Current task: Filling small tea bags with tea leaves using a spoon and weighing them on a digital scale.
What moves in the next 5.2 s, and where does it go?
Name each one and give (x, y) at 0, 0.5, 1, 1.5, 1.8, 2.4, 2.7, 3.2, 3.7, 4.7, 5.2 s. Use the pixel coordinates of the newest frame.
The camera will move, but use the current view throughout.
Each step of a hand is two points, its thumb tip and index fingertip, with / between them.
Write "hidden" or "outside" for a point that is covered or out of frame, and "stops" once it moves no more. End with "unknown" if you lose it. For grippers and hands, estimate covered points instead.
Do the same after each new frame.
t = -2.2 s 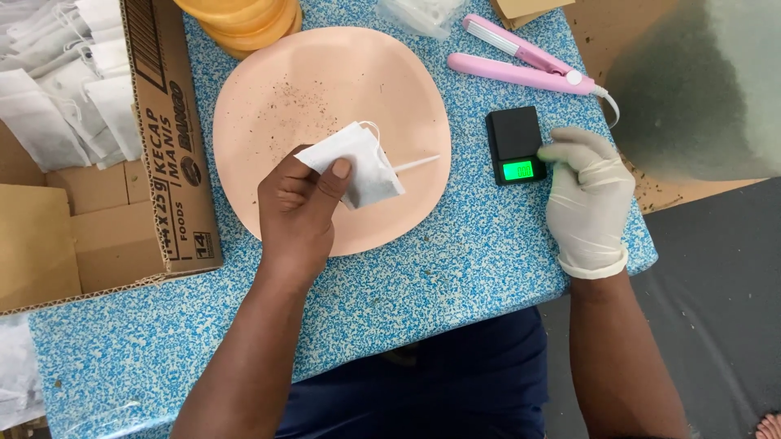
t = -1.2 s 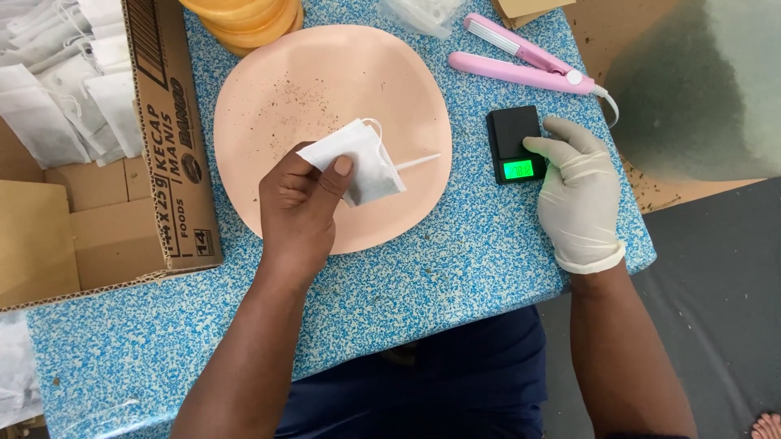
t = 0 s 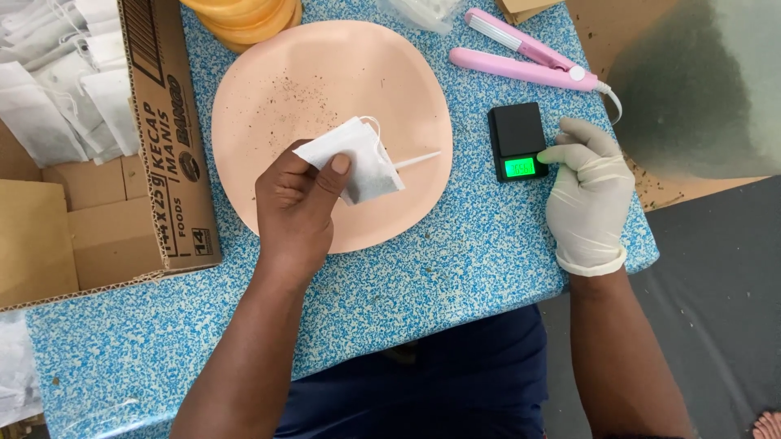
white drawstring tea bag: (358, 160) (358, 162) (372, 169) (379, 166) (464, 126) (521, 115) stops
left hand: (337, 157)/(345, 146) (338, 159)/(346, 145) (352, 164)/(359, 155) (361, 172)/(369, 158) (367, 171)/(368, 145) stops
right hand: (567, 150)/(541, 156) (567, 153)/(540, 153) (474, 178)/(467, 147) (413, 182)/(422, 136) (486, 150)/(508, 104) (549, 129)/(568, 94) (587, 117)/(586, 94) (596, 116)/(593, 97) (597, 117)/(593, 96) (595, 119)/(592, 97) (561, 123)/(567, 101)

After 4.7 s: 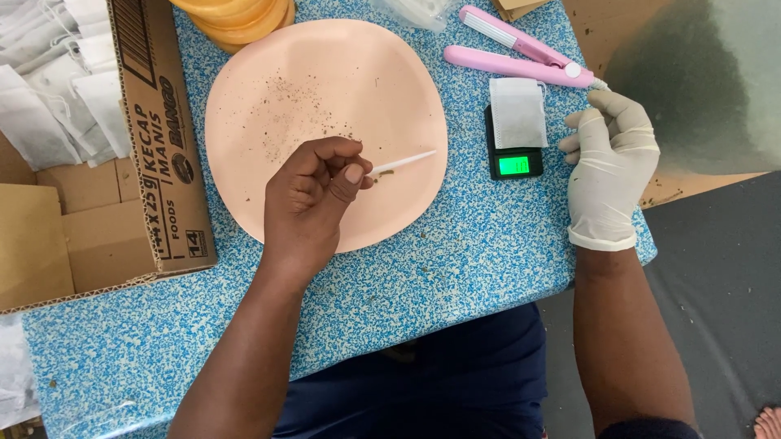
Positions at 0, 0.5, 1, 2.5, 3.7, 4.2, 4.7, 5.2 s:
white drawstring tea bag: (517, 113) (517, 113) (517, 113) (313, 141) (324, 145) (300, 137) (327, 157) (339, 160)
white plastic spoon: (390, 165) (390, 165) (390, 165) (390, 165) (412, 122) (398, 133) (406, 109) (394, 105)
left hand: (358, 170)/(357, 148) (357, 171)/(358, 148) (356, 172)/(357, 150) (275, 138)/(259, 126) (278, 143)/(277, 119) (254, 134)/(246, 123) (282, 148)/(286, 136) (294, 153)/(301, 128)
right hand: (591, 116)/(588, 94) (557, 120)/(563, 98) (543, 125)/(552, 103) (330, 157)/(330, 115) (430, 129)/(423, 118) (416, 136)/(409, 133) (432, 112)/(413, 121) (412, 103)/(403, 94)

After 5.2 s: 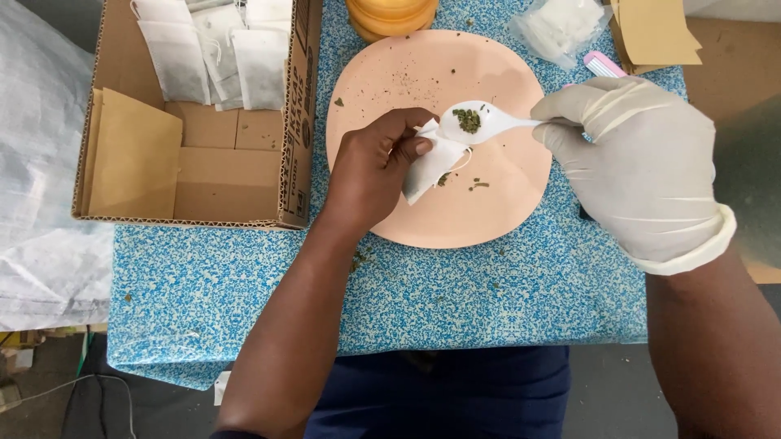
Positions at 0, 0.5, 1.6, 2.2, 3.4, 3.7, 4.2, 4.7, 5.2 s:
white drawstring tea bag: (431, 160) (435, 167) (442, 169) (440, 165) (439, 160) (438, 151) (420, 119) (463, 144) (483, 162)
white plastic spoon: (495, 122) (504, 131) (500, 143) (503, 144) (503, 145) (510, 134) (459, 155) hidden hidden
left hand: (419, 142)/(433, 122) (425, 143)/(439, 125) (426, 146)/(445, 127) (426, 142)/(446, 122) (423, 142)/(440, 118) (416, 134)/(424, 132) (385, 108)/(385, 101) (428, 132)/(433, 129) (462, 159)/(461, 152)
right hand: (549, 124)/(541, 114) (561, 124)/(545, 122) (555, 137)/(537, 136) (546, 144)/(532, 155) (542, 151)/(529, 141) (552, 144)/(542, 139) (501, 161)/(490, 156) (473, 149)/(487, 135) (520, 156)/(526, 150)

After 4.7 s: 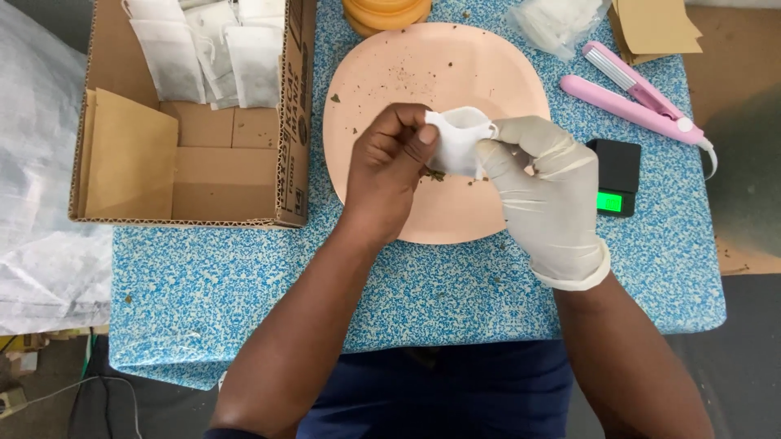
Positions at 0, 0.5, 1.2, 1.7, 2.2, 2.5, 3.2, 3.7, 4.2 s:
white drawstring tea bag: (460, 140) (481, 158) (482, 166) (471, 159) (454, 147) stops
left hand: (424, 128)/(430, 125) (459, 155)/(458, 148) (468, 161)/(469, 151) (458, 148)/(457, 139) (440, 137)/(437, 124) stops
right hand: (470, 145)/(483, 130) (517, 151)/(523, 145) (500, 177)/(495, 174) (610, 143)/(610, 127) (653, 195)/(647, 172) (659, 179)/(623, 161) (655, 169)/(622, 162) (656, 175)/(623, 160) (719, 184)/(644, 189)

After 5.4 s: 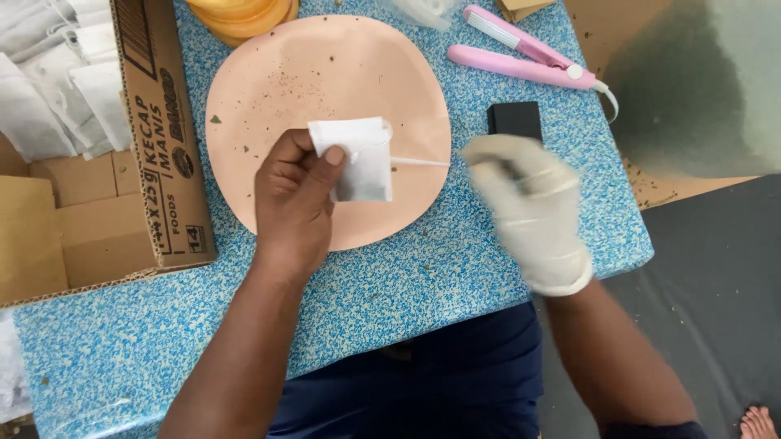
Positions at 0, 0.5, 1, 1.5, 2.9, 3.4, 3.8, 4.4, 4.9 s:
white drawstring tea bag: (356, 159) (372, 161) (528, 117) (527, 110) (521, 115) stops
left hand: (336, 154)/(334, 140) (350, 158)/(348, 149) (345, 153)/(342, 133) stops
right hand: (475, 165)/(465, 150) (402, 173)/(397, 157) (550, 127)/(554, 117) (547, 122)/(549, 113) (585, 112)/(571, 106) stops

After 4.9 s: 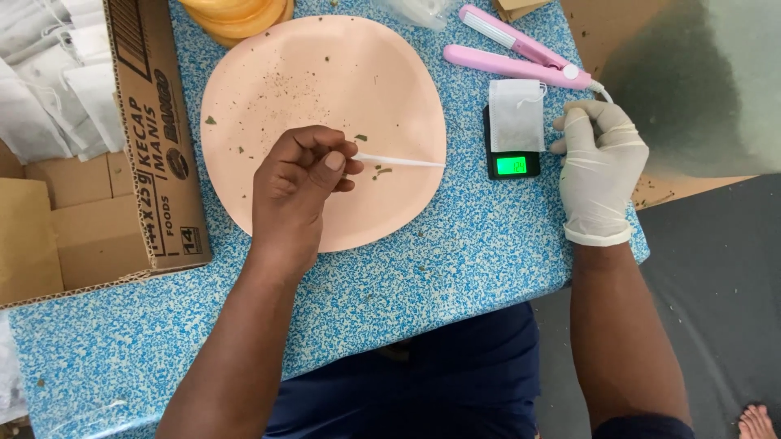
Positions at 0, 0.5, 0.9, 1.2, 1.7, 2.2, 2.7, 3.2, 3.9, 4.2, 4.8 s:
white drawstring tea bag: (516, 116) (516, 116) (516, 116) (516, 116) (516, 115) (522, 115) (531, 113) (381, 119) (276, 130) (288, 138) (298, 143)
white plastic spoon: (384, 160) (384, 160) (384, 160) (384, 160) (384, 160) (384, 160) (384, 160) (384, 160) (350, 157) (360, 150) (395, 113)
left hand: (339, 155)/(340, 138) (338, 155)/(339, 139) (338, 154)/(339, 139) (334, 155)/(339, 139) (332, 155)/(337, 138) (331, 153)/(336, 136) (335, 152)/(334, 137) (327, 156)/(316, 120) (243, 123)/(246, 120) (255, 129)/(261, 125) (275, 137)/(279, 136)
right hand: (576, 114)/(562, 109) (573, 115)/(561, 107) (557, 118)/(556, 105) (547, 120)/(555, 102) (544, 118)/(549, 100) (548, 116)/(554, 96) (563, 116)/(579, 89) (417, 124)/(429, 99) (363, 167)/(366, 145) (369, 155)/(374, 145) (411, 119)/(412, 130)

